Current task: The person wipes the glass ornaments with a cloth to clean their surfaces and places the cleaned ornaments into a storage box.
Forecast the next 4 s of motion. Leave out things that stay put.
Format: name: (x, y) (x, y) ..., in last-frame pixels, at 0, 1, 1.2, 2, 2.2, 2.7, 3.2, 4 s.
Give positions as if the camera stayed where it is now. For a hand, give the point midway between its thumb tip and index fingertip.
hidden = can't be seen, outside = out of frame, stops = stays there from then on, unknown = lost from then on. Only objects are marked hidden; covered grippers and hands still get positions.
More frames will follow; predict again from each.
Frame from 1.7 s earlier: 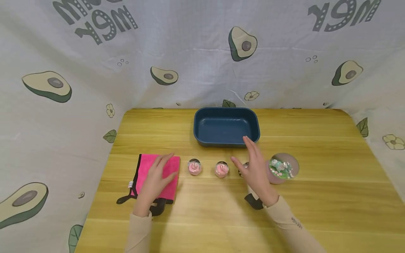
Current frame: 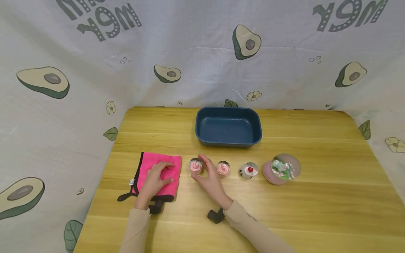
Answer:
pink cloth with black trim: (159, 176) (160, 177) (160, 178) (169, 173) (172, 170) (190, 169) (202, 169) (212, 174)
small glass globe with pink faceted base: (196, 166) (195, 166) (195, 167) (199, 173) (208, 169) (220, 164) (222, 167) (223, 169)
left hand: (181, 174) (180, 176) (179, 175) (172, 168) (175, 165) (190, 162) (205, 161) (225, 168)
right hand: (203, 165) (201, 167) (200, 169) (203, 175) (212, 173) (230, 167) (234, 170) (238, 176)

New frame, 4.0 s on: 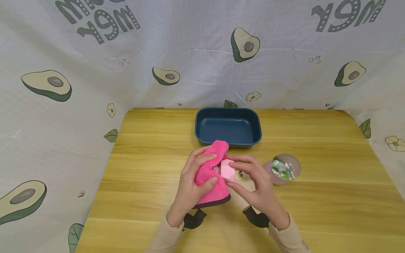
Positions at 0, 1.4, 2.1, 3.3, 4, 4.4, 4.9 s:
small glass globe with pink faceted base: (222, 169) (219, 175) (217, 171) (215, 174) (216, 171) (216, 175) (219, 177)
left hand: (225, 169) (221, 171) (219, 168) (217, 168) (217, 167) (217, 170) (221, 176)
right hand: (238, 177) (235, 181) (233, 176) (230, 179) (231, 173) (230, 180) (231, 177)

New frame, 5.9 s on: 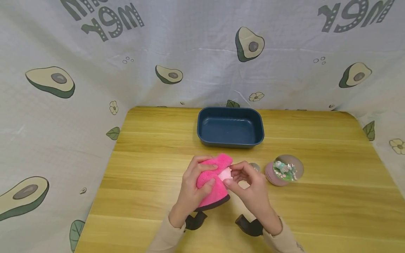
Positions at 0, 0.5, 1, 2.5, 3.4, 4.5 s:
pink cloth with black trim: (213, 182) (207, 180) (210, 182) (209, 182) (206, 179) (205, 176)
small glass globe with pink faceted base: (221, 176) (218, 175) (219, 178) (220, 179) (223, 177) (238, 171)
left hand: (223, 174) (217, 168) (221, 173) (220, 173) (215, 172) (211, 168)
right hand: (234, 176) (230, 181) (234, 179) (232, 181) (237, 175) (246, 171)

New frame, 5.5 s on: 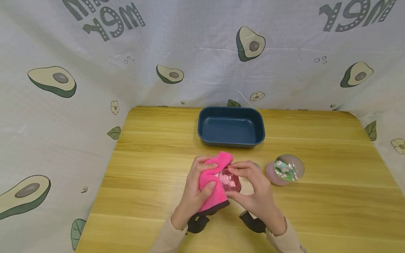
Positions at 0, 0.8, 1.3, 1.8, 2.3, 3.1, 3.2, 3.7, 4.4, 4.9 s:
pink cloth with black trim: (213, 183) (208, 181) (213, 181) (207, 180) (213, 182) (206, 180) (209, 181) (208, 182) (213, 185) (205, 181)
small glass globe with pink faceted base: (227, 179) (222, 177) (225, 176) (220, 175) (224, 175) (220, 174) (221, 173) (222, 176) (224, 178) (219, 177)
left hand: (224, 174) (217, 171) (223, 174) (217, 171) (223, 177) (217, 170) (220, 172) (217, 170) (222, 177) (214, 168)

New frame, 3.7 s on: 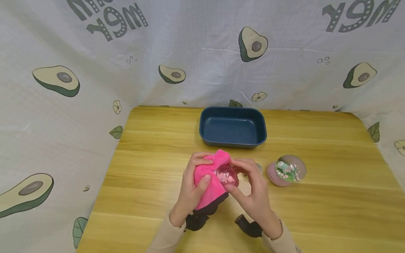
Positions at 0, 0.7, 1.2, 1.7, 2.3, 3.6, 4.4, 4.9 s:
pink cloth with black trim: (209, 181) (214, 185) (206, 181) (217, 184) (210, 182) (210, 181) (199, 176) (186, 177)
small glass globe with pink faceted base: (224, 176) (226, 177) (220, 176) (228, 178) (224, 178) (225, 178) (232, 172) (237, 144)
left hand: (218, 170) (224, 177) (215, 167) (227, 178) (220, 172) (221, 171) (205, 168) (192, 168)
right hand: (237, 175) (236, 176) (233, 180) (238, 177) (235, 181) (237, 180) (242, 168) (248, 138)

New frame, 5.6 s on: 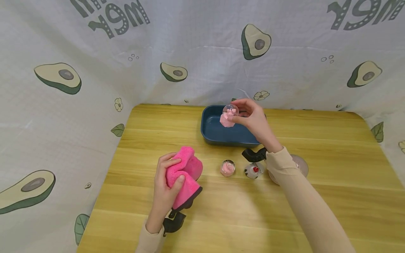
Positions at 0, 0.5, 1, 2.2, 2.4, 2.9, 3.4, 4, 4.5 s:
small glass globe with pink faceted base: (229, 116) (221, 114) (218, 115) (214, 118) stops
right hand: (239, 109) (229, 108) (226, 109) (222, 114) (221, 114) (220, 115) (221, 114) (226, 107) (245, 109)

